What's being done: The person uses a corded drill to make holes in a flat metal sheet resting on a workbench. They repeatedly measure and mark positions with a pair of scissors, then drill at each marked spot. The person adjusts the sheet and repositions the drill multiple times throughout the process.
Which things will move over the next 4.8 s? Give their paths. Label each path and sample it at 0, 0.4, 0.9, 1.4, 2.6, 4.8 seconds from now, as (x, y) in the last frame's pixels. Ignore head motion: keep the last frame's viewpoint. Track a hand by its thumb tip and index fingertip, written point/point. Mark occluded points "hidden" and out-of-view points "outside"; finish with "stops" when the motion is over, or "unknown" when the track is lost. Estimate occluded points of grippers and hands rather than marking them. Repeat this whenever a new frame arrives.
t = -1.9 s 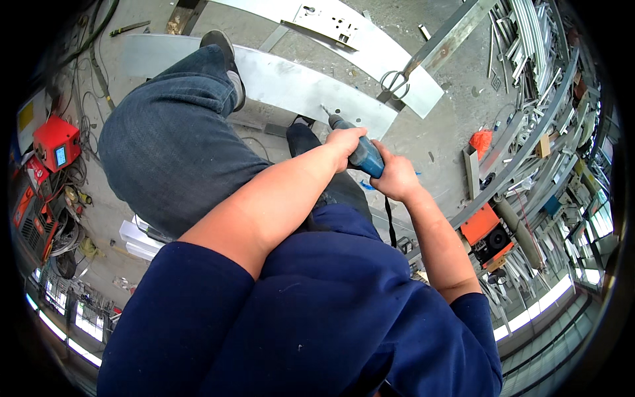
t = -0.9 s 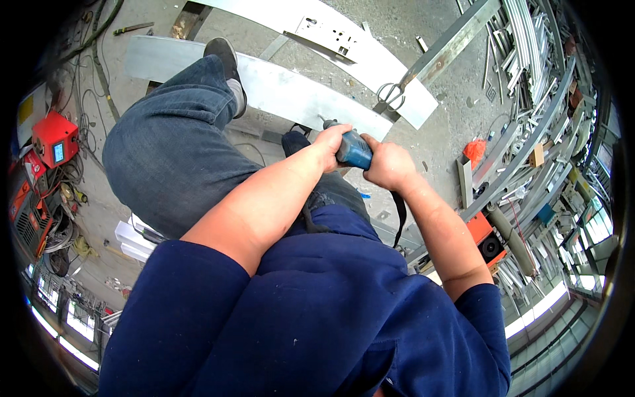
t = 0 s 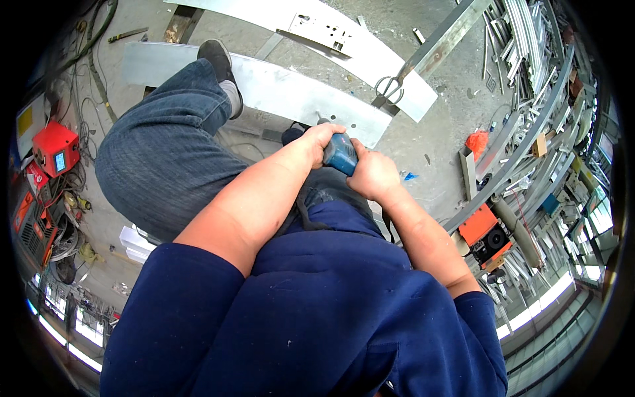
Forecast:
blue corded electric drill: (338, 151) (351, 145) (345, 149) (348, 149) (358, 163) (384, 159)
left hand: (344, 127)/(345, 138) (352, 120)/(352, 130) (350, 124)/(350, 134) (350, 124)/(351, 134) (360, 137)/(363, 145) (425, 131)/(424, 126)
right hand: (356, 179)/(356, 142) (371, 168)/(364, 133) (365, 174)/(362, 137) (367, 172)/(362, 136) (376, 194)/(373, 150) (351, 191)/(415, 179)

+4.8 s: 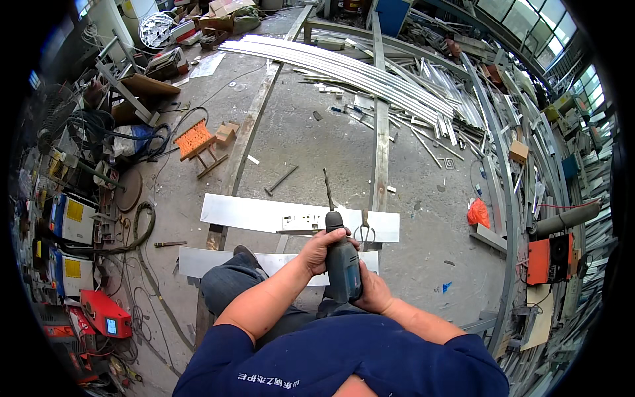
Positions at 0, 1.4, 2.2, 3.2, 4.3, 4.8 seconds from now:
blue corded electric drill: (341, 260) (347, 296) (365, 287) (390, 298) stops
left hand: (341, 231)/(348, 231) (363, 291)/(363, 289) (362, 255)/(364, 265) (392, 282)/(391, 287) stops
right hand: (347, 295)/(364, 259) (359, 276)/(363, 275) (377, 317)/(384, 284) (401, 314)/(402, 292) (403, 310)/(402, 288) (403, 309)/(403, 287)

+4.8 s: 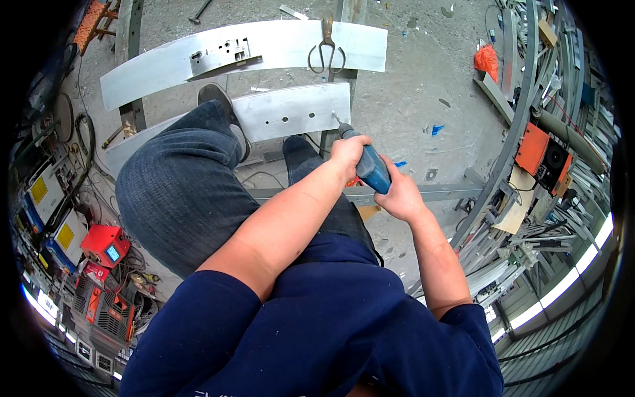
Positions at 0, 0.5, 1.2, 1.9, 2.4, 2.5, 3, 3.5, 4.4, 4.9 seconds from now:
blue corded electric drill: (369, 164) (369, 145) (378, 155) (379, 155) (379, 153) (380, 151) (360, 149) (363, 147) (369, 143) (373, 141)
left hand: (369, 136)/(367, 144) (365, 119)/(368, 129) (375, 127)/(377, 136) (374, 129)/(374, 138) (374, 126)/(374, 136) (374, 125)/(374, 134) (357, 121)/(363, 132) (359, 119)/(365, 131) (363, 117)/(369, 128) (363, 117)/(370, 127)
right hand: (381, 194)/(384, 155) (391, 171)/(384, 132) (398, 183)/(393, 142) (398, 184)/(393, 144) (397, 182)/(391, 141) (399, 179)/(392, 140) (383, 175)/(378, 135) unknown

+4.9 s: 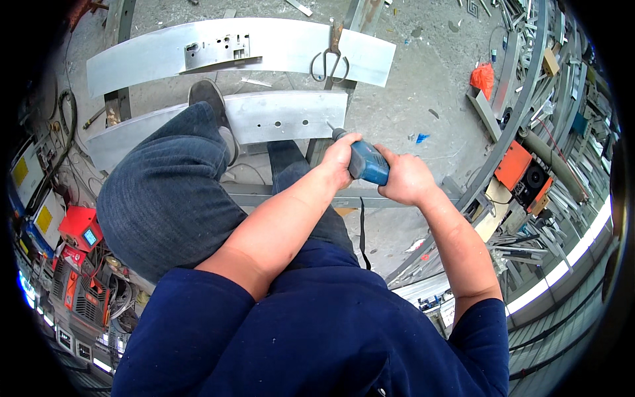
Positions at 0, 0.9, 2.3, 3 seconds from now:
blue corded electric drill: (365, 161) (357, 157) (403, 183) (394, 216)
left hand: (358, 134)/(362, 143) (351, 132)/(360, 140) (99, 229)/(105, 242) (200, 179)/(188, 154)
right hand: (386, 188)/(380, 147) (389, 179)/(374, 141) (397, 194)/(387, 190) (389, 235)/(381, 229)

